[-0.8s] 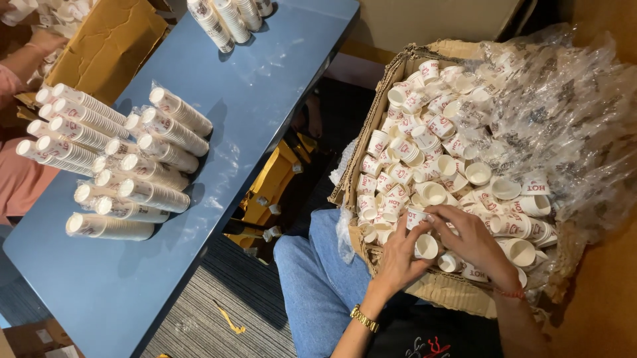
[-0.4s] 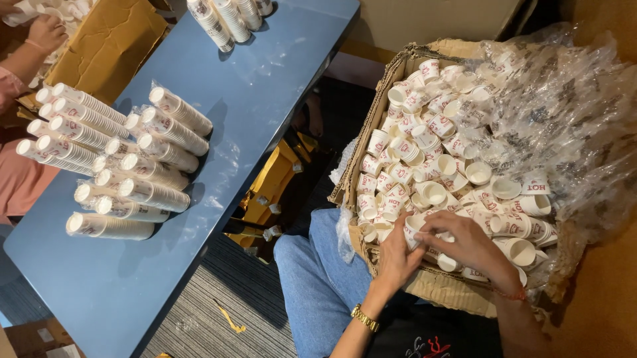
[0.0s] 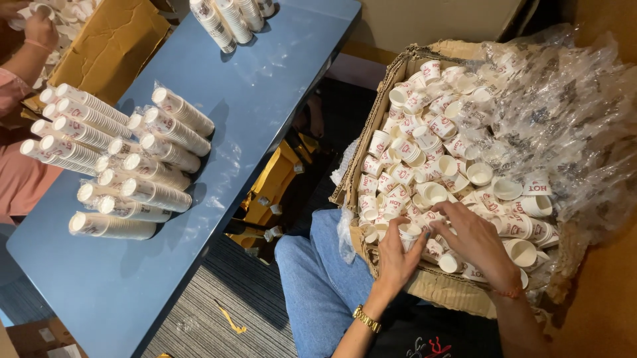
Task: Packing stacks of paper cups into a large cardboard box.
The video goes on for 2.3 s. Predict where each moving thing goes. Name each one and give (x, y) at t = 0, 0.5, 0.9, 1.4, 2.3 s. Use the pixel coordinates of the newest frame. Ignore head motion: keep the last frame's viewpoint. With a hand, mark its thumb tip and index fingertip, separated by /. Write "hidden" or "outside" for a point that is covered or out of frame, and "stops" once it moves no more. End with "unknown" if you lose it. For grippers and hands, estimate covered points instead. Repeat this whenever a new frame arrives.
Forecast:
white paper cup with red print: hidden hidden (452, 238) (436, 221) (420, 231)
right hand: (432, 225)/(436, 214) (445, 241)/(442, 227) (455, 230)/(453, 221) (447, 213)/(447, 207) (428, 239)/(425, 213)

